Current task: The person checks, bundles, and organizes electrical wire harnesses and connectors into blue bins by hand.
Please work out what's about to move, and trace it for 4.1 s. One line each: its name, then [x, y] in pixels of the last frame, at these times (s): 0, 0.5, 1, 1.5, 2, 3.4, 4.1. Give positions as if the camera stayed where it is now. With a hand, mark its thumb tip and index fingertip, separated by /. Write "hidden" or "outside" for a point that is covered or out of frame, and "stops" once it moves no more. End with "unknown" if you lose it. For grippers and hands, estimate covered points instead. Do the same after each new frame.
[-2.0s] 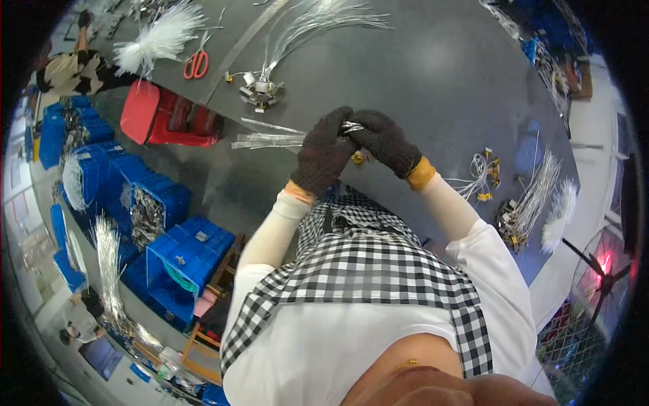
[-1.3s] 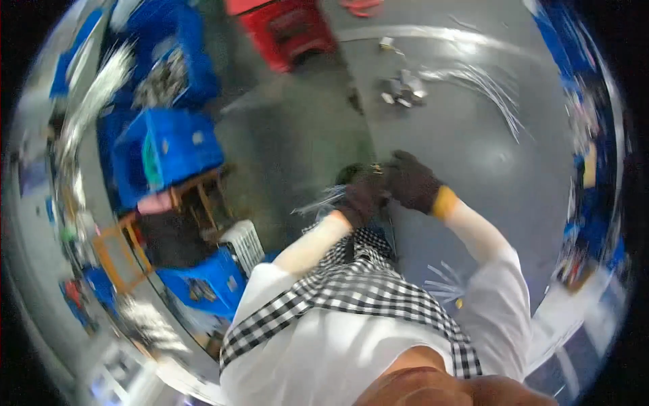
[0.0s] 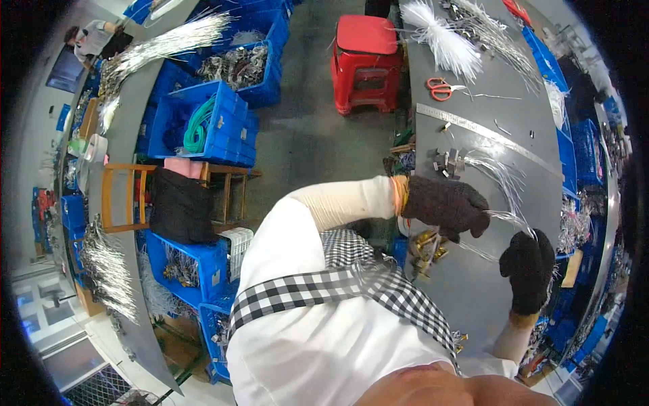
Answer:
small white wire bundle with metal connectors: [482, 218] [463, 234] [472, 170] [452, 157] [472, 180] stops
small white wire bundle with metal connectors: [432, 344] [432, 344] [432, 344] [432, 344] [437, 331] [466, 286] [404, 227]
left hand: [468, 239]/[472, 233] [431, 234]/[446, 237] [466, 183]/[468, 180] [446, 165]/[449, 158] [479, 228]/[485, 218] [480, 308]/[479, 307] [416, 255]/[422, 242]
right hand: [521, 244]/[517, 244] [515, 297]/[521, 293] [503, 336]/[501, 329] [413, 362]/[418, 362] [451, 346]/[461, 352] [468, 318]/[483, 319] [420, 256]/[425, 244]

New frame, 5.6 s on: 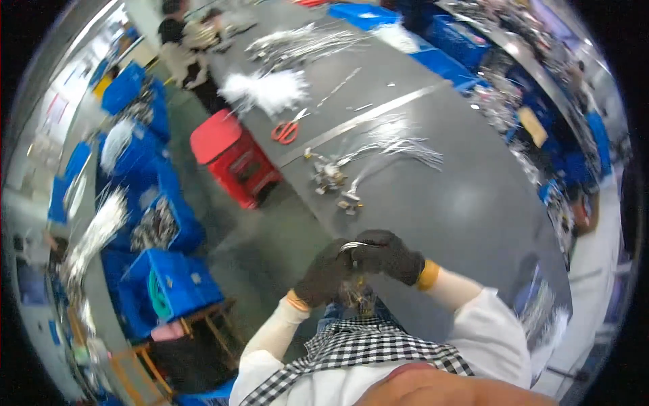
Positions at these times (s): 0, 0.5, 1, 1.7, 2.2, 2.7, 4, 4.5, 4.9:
small white wire bundle with metal connectors: [353, 252] [353, 270] [297, 228] [436, 191] [381, 184] hidden hidden hidden hidden
thick white wire bundle with metal connectors: [360, 151] [360, 151] [360, 151] [360, 151] [360, 151] [365, 169] [415, 194] [404, 197] [402, 186]
left hand: [355, 267]/[356, 253] [340, 287]/[349, 277] [310, 241]/[311, 243] [408, 208]/[413, 202] [347, 156]/[347, 154] [346, 173]/[353, 178] [377, 154]/[384, 154] [355, 171]/[364, 182] [357, 189]/[369, 185]
right hand: [361, 256]/[352, 245] [425, 287]/[419, 286] [532, 248]/[530, 230] [418, 195]/[417, 192] [368, 178]/[372, 171] [350, 172]/[353, 173] [416, 187]/[410, 182] [408, 182]/[407, 179] [393, 180]/[398, 175]

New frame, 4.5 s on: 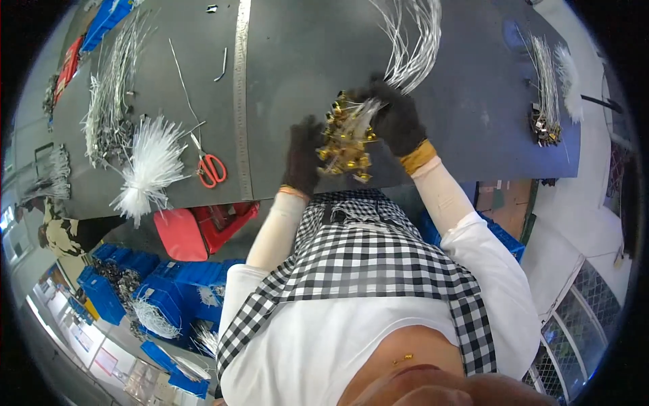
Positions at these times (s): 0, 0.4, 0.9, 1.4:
thick white wire bundle with metal connectors: [377, 99] [369, 102] [368, 107] [332, 114]
left hand: [302, 125]/[319, 119] [335, 151]/[336, 130] [320, 150]/[316, 133] [292, 133]/[312, 117]
right hand: [371, 91]/[363, 84] [355, 104]/[352, 92] [355, 105]/[346, 94] [337, 120]/[325, 105]

